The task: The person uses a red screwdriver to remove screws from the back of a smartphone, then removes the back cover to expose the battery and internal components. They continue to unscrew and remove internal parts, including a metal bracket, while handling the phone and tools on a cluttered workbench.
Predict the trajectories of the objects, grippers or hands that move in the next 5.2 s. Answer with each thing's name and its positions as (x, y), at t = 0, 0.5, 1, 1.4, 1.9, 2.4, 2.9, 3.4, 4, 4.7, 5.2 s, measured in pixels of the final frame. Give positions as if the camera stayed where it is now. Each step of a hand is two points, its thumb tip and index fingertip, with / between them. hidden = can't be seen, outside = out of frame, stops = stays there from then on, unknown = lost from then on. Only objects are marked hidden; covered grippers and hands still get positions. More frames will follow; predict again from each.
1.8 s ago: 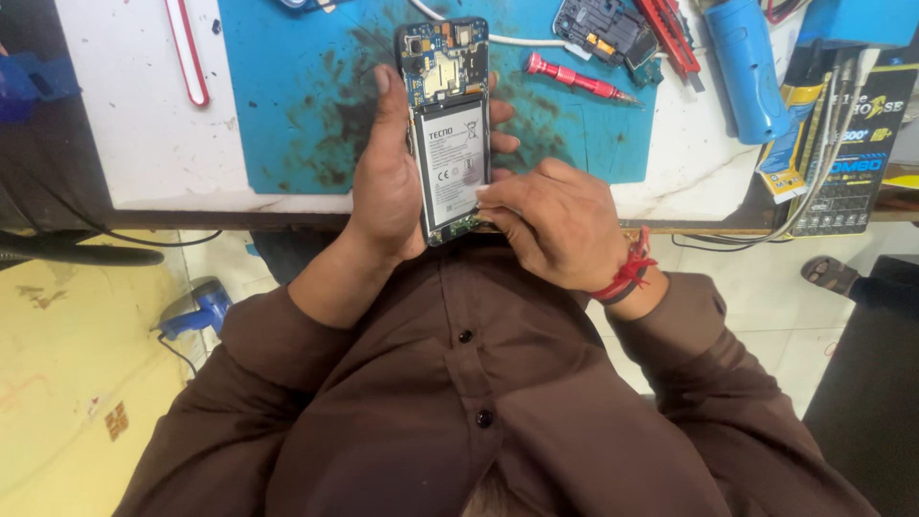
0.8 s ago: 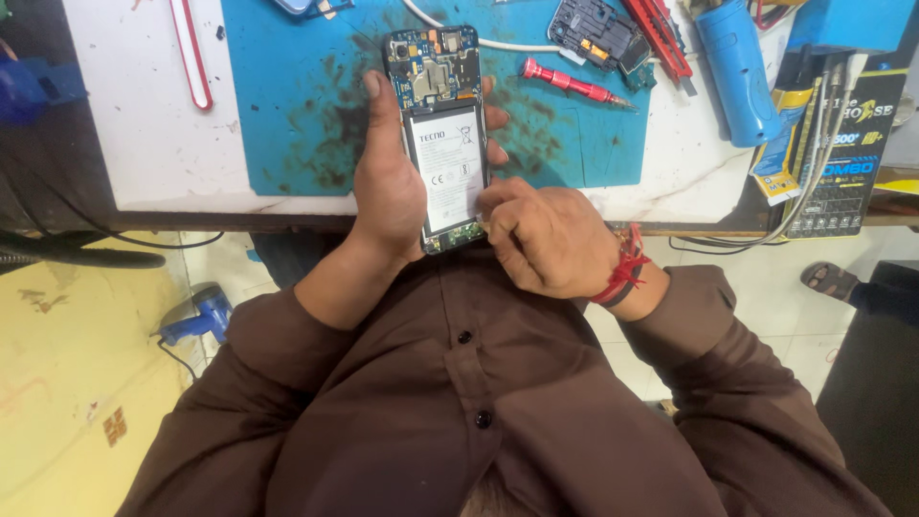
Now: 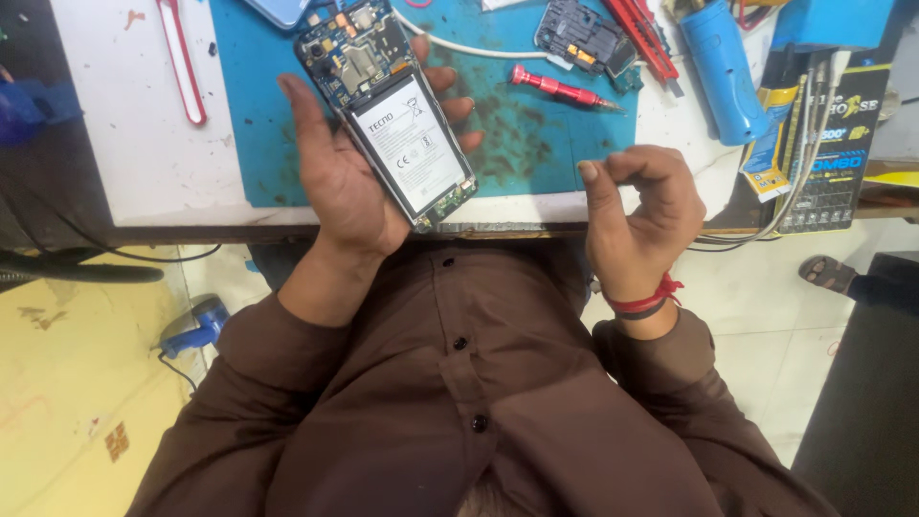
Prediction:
opened Tecno smartphone: (388, 118) (399, 113) (406, 110) (403, 121) (394, 120) (390, 123) (394, 114) (399, 130) (402, 120) (397, 114) (405, 118)
flat metal pry tool: hidden hidden hidden hidden hidden hidden hidden hidden (663, 279) (612, 189) (586, 171)
tool drawer: hidden hidden hidden hidden (662, 268) (655, 247) stops
left hand: (276, 90)/(420, 49) (257, 108)/(416, 46) (259, 87)/(418, 39) (269, 117)/(417, 63) (266, 123)/(394, 53) (250, 98)/(392, 50) (267, 124)/(390, 64) (253, 104)/(413, 62) (253, 104)/(422, 65) (252, 100)/(415, 62) (262, 101)/(429, 69)
right hand: (585, 160)/(614, 167) (592, 188)/(615, 168) (561, 253)/(584, 225) (559, 247)/(582, 238) (574, 301)/(581, 284) (634, 259)/(639, 249) (615, 228)/(632, 229) (632, 215)/(629, 245) (665, 333)/(646, 296) (528, 165)/(540, 152) (524, 160)/(529, 148)

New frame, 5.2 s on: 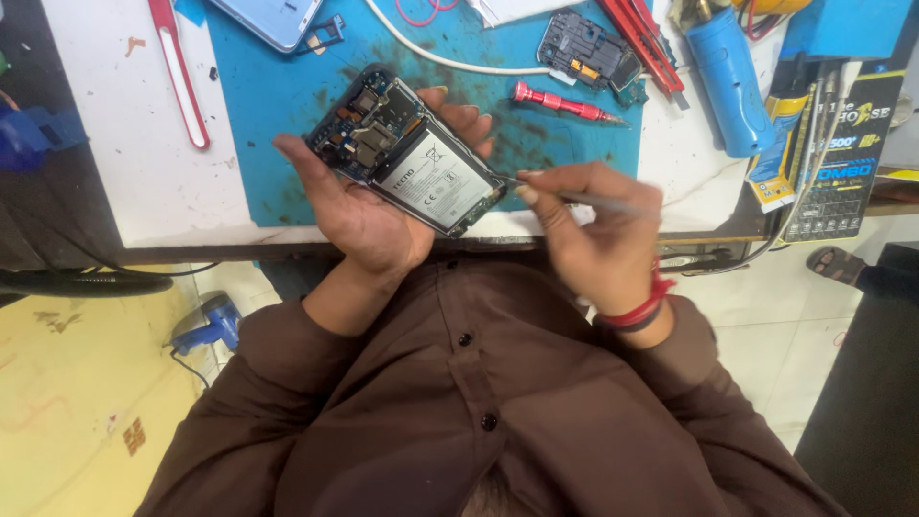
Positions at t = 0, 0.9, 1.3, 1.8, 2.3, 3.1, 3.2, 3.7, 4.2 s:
opened Tecno smartphone: (409, 154) (411, 172) (411, 170) (402, 165) (409, 173) (419, 183) stops
flat metal pry tool: (589, 200) (599, 189) (589, 180) (662, 231) (522, 188) (511, 212) (512, 212) (514, 220) (518, 211)
left hand: (271, 144)/(432, 106) (282, 115)/(438, 140) (287, 108)/(440, 142) (258, 123)/(423, 142) (273, 156)/(429, 142) (294, 150)/(453, 150) (298, 149)/(455, 149) (296, 153)/(456, 147) (302, 155)/(454, 146)
right hand: (527, 189)/(532, 177) (514, 214)/(523, 205) (518, 204)/(525, 198) (612, 207)/(573, 198) (461, 214)/(503, 192) (470, 226)/(515, 216) (470, 226)/(516, 218) (475, 234)/(519, 227) (475, 235)/(512, 224)

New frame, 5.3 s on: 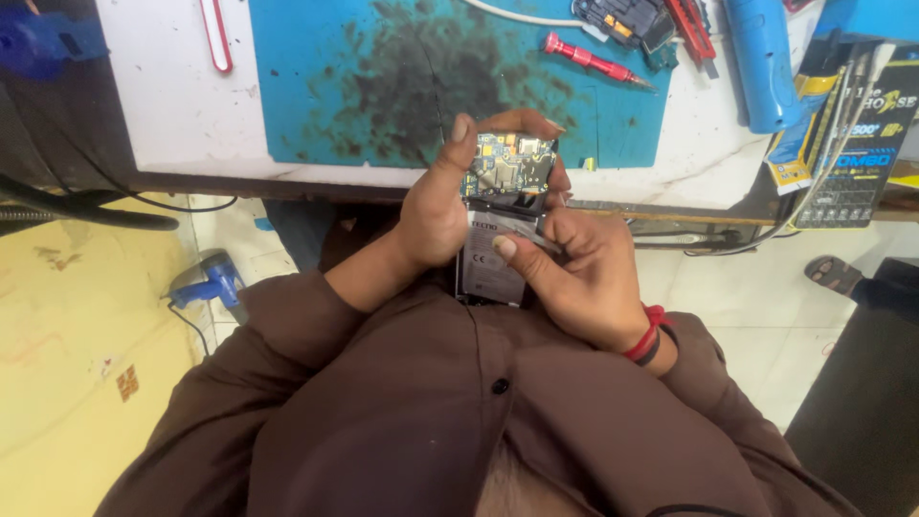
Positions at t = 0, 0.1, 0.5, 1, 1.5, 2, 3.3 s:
opened Tecno smartphone: (504, 215) (506, 218) (506, 227) (506, 216) (506, 175) (526, 210) (518, 232)
flat metal pry tool: (550, 246) (553, 250) (553, 263) (558, 256) (555, 182) (543, 207) (559, 262)
left hand: (453, 111)/(547, 138) (458, 115)/(548, 146) (469, 126)/(557, 159) (467, 113)/(555, 141) (472, 72)/(552, 87) (552, 101)/(605, 144) (541, 131)/(596, 174)
right hand: (504, 240)/(555, 267) (509, 247)/(540, 273) (512, 257)/(552, 285) (516, 246)/(554, 274) (515, 203)/(526, 200) (523, 223)/(565, 230) (533, 233)/(547, 247)

